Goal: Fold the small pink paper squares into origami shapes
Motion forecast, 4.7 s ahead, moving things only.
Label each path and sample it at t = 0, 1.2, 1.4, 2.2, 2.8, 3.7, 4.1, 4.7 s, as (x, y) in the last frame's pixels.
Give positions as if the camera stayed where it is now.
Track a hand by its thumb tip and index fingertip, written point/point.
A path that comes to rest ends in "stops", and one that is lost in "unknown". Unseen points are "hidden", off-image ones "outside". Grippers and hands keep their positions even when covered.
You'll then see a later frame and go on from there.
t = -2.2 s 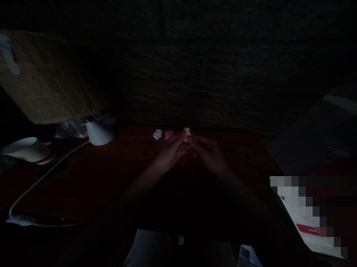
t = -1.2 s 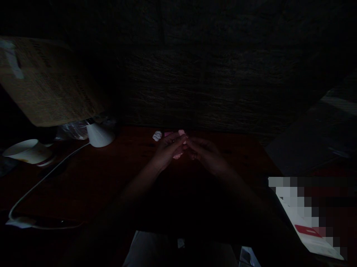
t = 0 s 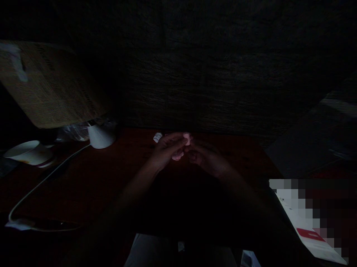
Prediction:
light pink folded paper: (187, 139) (186, 139) (186, 140) (185, 143) (184, 147) (184, 141) (181, 142) (188, 136)
left hand: (188, 139)/(189, 137) (188, 141)/(186, 132) (188, 142)/(186, 133) (189, 146)/(187, 140) (189, 149)/(188, 144) (190, 141)/(189, 140) (190, 140)/(190, 140) (189, 138)/(188, 137)
right hand: (191, 143)/(186, 145) (189, 140)/(183, 145) (189, 142)/(184, 144) (189, 144)/(183, 148) (187, 147)/(182, 152) (188, 141)/(182, 146) (187, 144)/(181, 147) (190, 137)/(186, 144)

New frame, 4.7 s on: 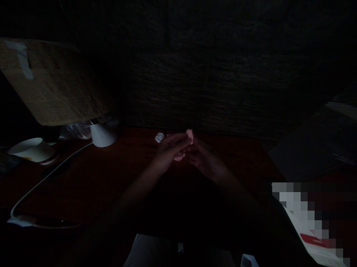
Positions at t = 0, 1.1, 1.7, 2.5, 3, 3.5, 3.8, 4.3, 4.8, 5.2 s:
light pink folded paper: (190, 136) (200, 147) (202, 149) (202, 153) (203, 156) (204, 156) (203, 155) (197, 143) (202, 153) (201, 151)
left hand: (192, 139)/(191, 138) (201, 150)/(200, 149) (201, 151)/(200, 150) (199, 153)/(200, 153) (200, 152)/(204, 153) (199, 156)/(202, 154) (200, 156)/(202, 155) (196, 150)/(196, 145) (199, 158)/(201, 154) (199, 155)/(202, 149)
right hand: (193, 138)/(188, 145) (199, 152)/(196, 146) (201, 153)/(198, 147) (201, 156)/(198, 151) (201, 164)/(198, 155) (202, 163)/(199, 156) (200, 163)/(197, 154) (196, 150)/(193, 140) (201, 156)/(199, 155) (201, 151)/(197, 148)

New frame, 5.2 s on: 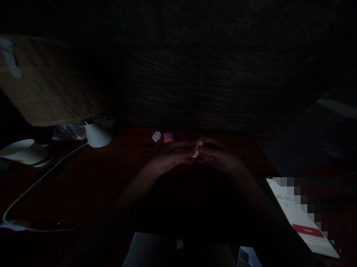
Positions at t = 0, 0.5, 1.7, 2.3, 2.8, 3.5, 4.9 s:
light pink folded paper: (197, 149) (196, 144) (194, 142) (196, 142) (191, 135) (189, 136) (186, 136)
left hand: (196, 153)/(198, 147) (195, 148)/(196, 142) (195, 146)/(195, 141) (197, 149)/(198, 145) (193, 139)/(194, 140) (191, 136)/(189, 139) (188, 137)/(187, 138)
right hand: (197, 149)/(193, 146) (198, 141)/(195, 134) (200, 136)/(193, 133) (196, 136)/(193, 136) (194, 139)/(191, 130) (190, 138)/(188, 134) (189, 140)/(186, 137)

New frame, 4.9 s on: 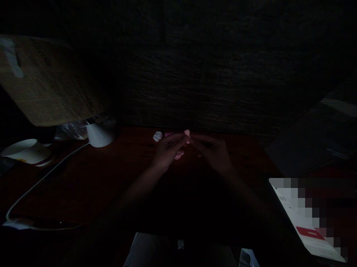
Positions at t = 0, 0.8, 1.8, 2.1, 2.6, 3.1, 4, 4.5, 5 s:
light pink folded paper: (187, 136) (186, 138) (185, 138) (187, 138) (192, 145) (191, 144) (193, 146) (191, 144) (191, 143)
left hand: (189, 136)/(188, 137) (189, 138)/(186, 137) (190, 138)/(189, 137) (190, 138)/(189, 138) (196, 144)/(196, 143) (194, 141)/(194, 141) (197, 144)/(197, 144) (196, 142)/(193, 143) (195, 140)/(193, 141)

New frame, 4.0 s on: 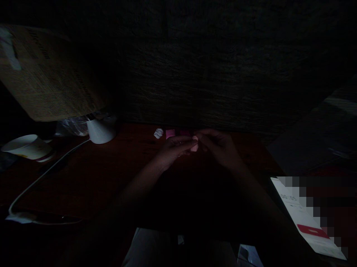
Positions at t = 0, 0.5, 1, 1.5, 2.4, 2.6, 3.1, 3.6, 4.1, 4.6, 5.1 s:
light pink folded paper: (195, 144) (193, 142) (192, 141) (190, 139) (194, 145) (193, 145) (193, 146) (193, 142) (192, 141) (193, 140) (191, 138)
left hand: (199, 142)/(198, 142) (198, 140)/(195, 141) (197, 138)/(194, 139) (194, 136)/(193, 137) (198, 142)/(196, 146) (198, 142)/(197, 144) (199, 143)/(197, 145) (196, 139)/(195, 140) (196, 138)/(196, 139) (195, 137)/(195, 140) (193, 134)/(193, 136)

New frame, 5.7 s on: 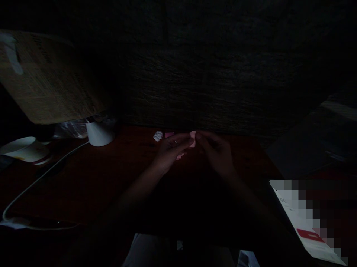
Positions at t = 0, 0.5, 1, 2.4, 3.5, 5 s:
left hand: (195, 140)/(193, 137) (195, 141)/(193, 139) (197, 143)/(195, 141) (200, 146)/(198, 143) (198, 144)/(197, 138) (197, 141)/(194, 138)

